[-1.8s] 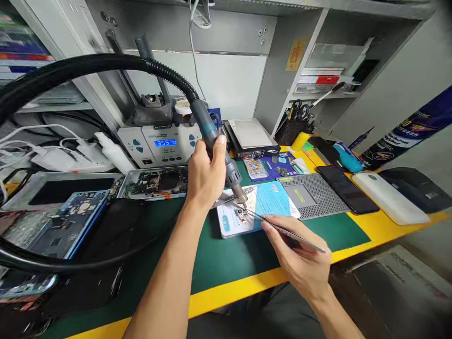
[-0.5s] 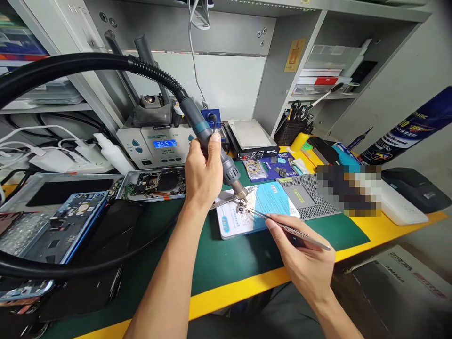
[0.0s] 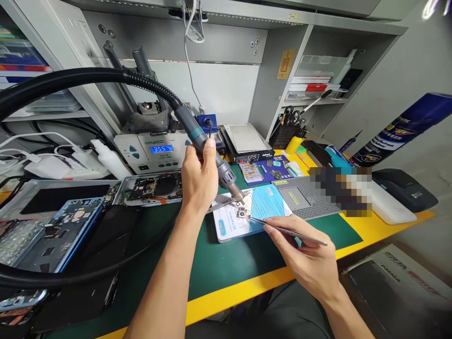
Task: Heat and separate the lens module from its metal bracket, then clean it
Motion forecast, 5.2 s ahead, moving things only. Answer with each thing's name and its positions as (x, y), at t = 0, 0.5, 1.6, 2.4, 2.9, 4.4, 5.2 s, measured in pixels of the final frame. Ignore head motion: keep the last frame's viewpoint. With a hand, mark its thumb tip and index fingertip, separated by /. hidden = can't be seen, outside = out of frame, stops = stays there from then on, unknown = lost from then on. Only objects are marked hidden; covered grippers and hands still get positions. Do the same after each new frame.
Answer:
hot air gun with black hose: (208, 153) (210, 153) (197, 164) (193, 177) (196, 177) (196, 177) (192, 177)
straight steel tweezers: (288, 232) (295, 225) (327, 233) (325, 230) (313, 229) (305, 229) (347, 271)
small lens module in metal bracket: (242, 213) (245, 217) (249, 220) stops
left hand: (211, 139)/(211, 157) (214, 140)/(213, 156) (191, 151)/(199, 161) (188, 166)/(195, 173) (191, 165)/(198, 173) (192, 166)/(199, 172) (186, 165)/(193, 169)
right hand: (270, 229)/(267, 227) (274, 228)/(271, 225) (287, 232)/(287, 227) (286, 234)/(286, 229) (281, 233)/(281, 227) (278, 234)/(276, 225) (318, 275)/(308, 258)

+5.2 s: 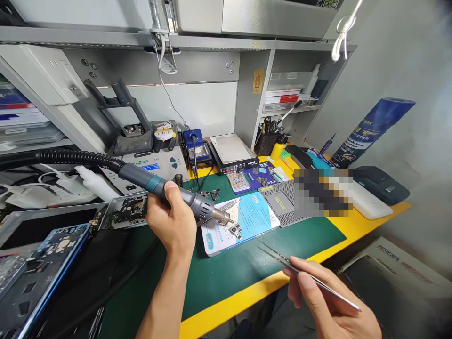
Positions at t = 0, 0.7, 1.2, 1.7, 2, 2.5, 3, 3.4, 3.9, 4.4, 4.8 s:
straight steel tweezers: (308, 275) (279, 207) stops
steel tweezers with perforated grip: hidden hidden (222, 209) (239, 185) (310, 209) (296, 251) (287, 249) (286, 248) (286, 247) (286, 250) (286, 251)
right hand: (298, 279)/(288, 264) (283, 209)/(275, 201) (233, 207)/(224, 207) (254, 191)/(254, 191) (296, 212)/(294, 202) (274, 244)/(270, 236) (272, 246)/(267, 240) (271, 243)/(266, 236) (272, 243)/(267, 238) (272, 246)/(266, 243) (273, 245)/(266, 242)

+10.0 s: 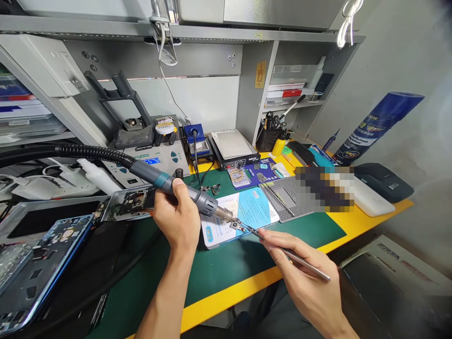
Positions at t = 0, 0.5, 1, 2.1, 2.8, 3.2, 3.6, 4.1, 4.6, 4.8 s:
steel tweezers with perforated grip: (285, 251) (286, 246) (287, 241) (287, 236) (287, 250) (285, 249) (286, 248) (287, 244) (288, 233) (289, 231)
right hand: (270, 245)/(264, 243) (271, 242)/(266, 238) (275, 237)/(271, 233) (277, 228)/(275, 224) (274, 249)/(267, 243) (272, 245)/(263, 240) (274, 244)/(265, 240) (275, 241)/(269, 236) (277, 228)/(275, 222) (281, 227)/(279, 221)

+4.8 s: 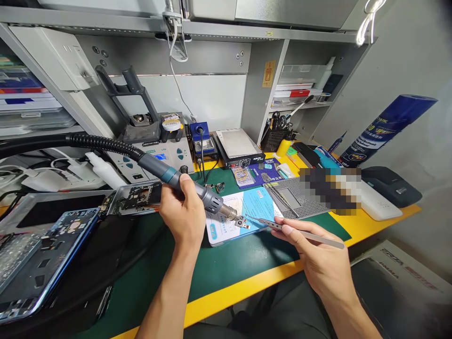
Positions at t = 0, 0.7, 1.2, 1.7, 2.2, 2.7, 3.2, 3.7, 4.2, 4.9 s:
hot air gun with black hose: (187, 187) (187, 187) (187, 187) (187, 186) (190, 184) (190, 184) (193, 184) (192, 185) (196, 185) (197, 185)
left hand: (183, 176)/(187, 178) (183, 177)/(188, 179) (184, 177)/(188, 179) (183, 176)/(188, 179) (186, 174)/(190, 177) (187, 175)/(191, 179) (190, 174)/(194, 180) (189, 174)/(194, 178) (192, 175)/(197, 180) (193, 175)/(197, 179)

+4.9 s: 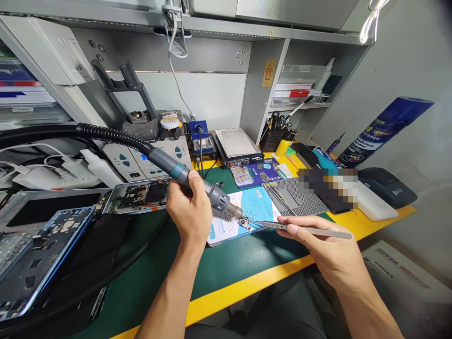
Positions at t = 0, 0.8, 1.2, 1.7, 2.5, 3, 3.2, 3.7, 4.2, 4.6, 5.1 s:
steel tweezers with perforated grip: (299, 229) (296, 226) (294, 219) (293, 218) (300, 213) (299, 212) (303, 209) (294, 216) (297, 221) (297, 214) (294, 209)
right hand: (289, 223)/(285, 219) (284, 220)/(280, 216) (283, 217)/(280, 217) (282, 214)/(281, 214) (291, 210)/(289, 206) (287, 214)/(285, 209) (290, 212)/(288, 208) (283, 219)/(280, 217) (284, 225)/(280, 222) (285, 217)/(283, 215) (278, 213)/(274, 212)

